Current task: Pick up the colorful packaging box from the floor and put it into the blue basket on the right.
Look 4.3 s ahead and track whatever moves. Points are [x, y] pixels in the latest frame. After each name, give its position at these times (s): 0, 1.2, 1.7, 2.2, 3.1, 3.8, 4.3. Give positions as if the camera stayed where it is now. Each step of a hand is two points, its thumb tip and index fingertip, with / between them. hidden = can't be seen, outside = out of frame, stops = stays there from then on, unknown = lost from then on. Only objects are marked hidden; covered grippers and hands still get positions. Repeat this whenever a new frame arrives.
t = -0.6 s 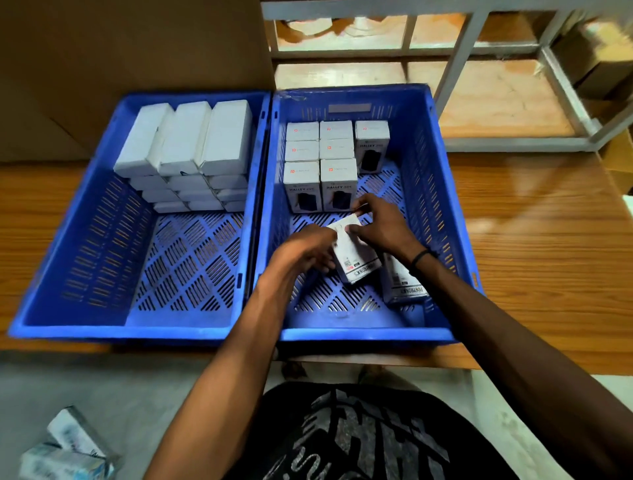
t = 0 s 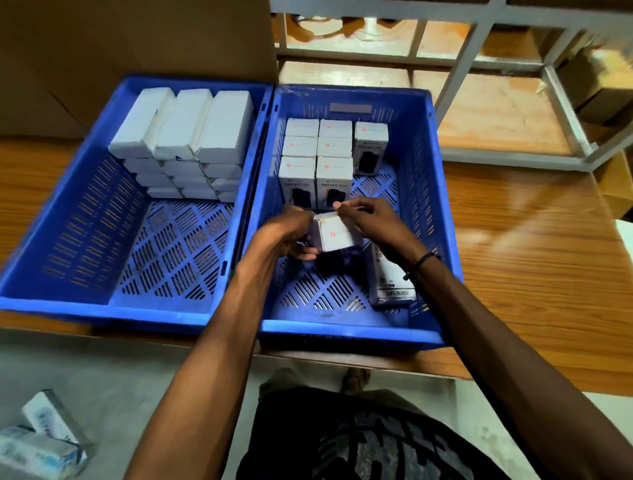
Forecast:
white product box with black device picture: [335, 234] [361, 220] [375, 188] [368, 173] [368, 164] stops
left hand: [311, 218]/[319, 228] [334, 202]/[343, 218] [343, 186]/[356, 187] [351, 190]/[373, 190] [353, 196]/[366, 187] [365, 223]/[359, 249] [338, 217]/[341, 249]
right hand: [331, 204]/[337, 215] [366, 220]/[374, 193] [382, 188]/[391, 162] [381, 181]/[382, 157] [377, 180]/[387, 146] [375, 219]/[392, 213] [378, 227]/[384, 220]

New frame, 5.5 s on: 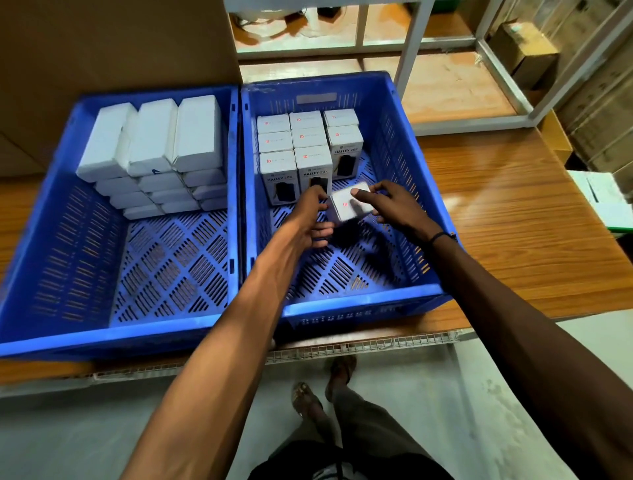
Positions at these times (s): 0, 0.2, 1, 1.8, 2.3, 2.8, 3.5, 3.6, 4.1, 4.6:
white product box with black device picture: [351, 203] [348, 208] [353, 194] [357, 183] [350, 164] stops
left hand: [327, 198]/[334, 209] [327, 194]/[335, 214] [331, 188]/[342, 199] [331, 197]/[347, 206] [327, 188]/[345, 188] [339, 187]/[351, 186] [312, 194]/[298, 147] [312, 196]/[299, 149] [316, 203]/[299, 153] [314, 204]/[302, 151]
right hand: [353, 189]/[366, 198] [360, 190]/[363, 194] [365, 188]/[375, 179] [359, 195]/[374, 179] [352, 173]/[365, 161] [351, 177]/[368, 151] [351, 151]/[354, 140] [350, 152]/[353, 144] [349, 152]/[360, 140] [352, 151]/[369, 138]

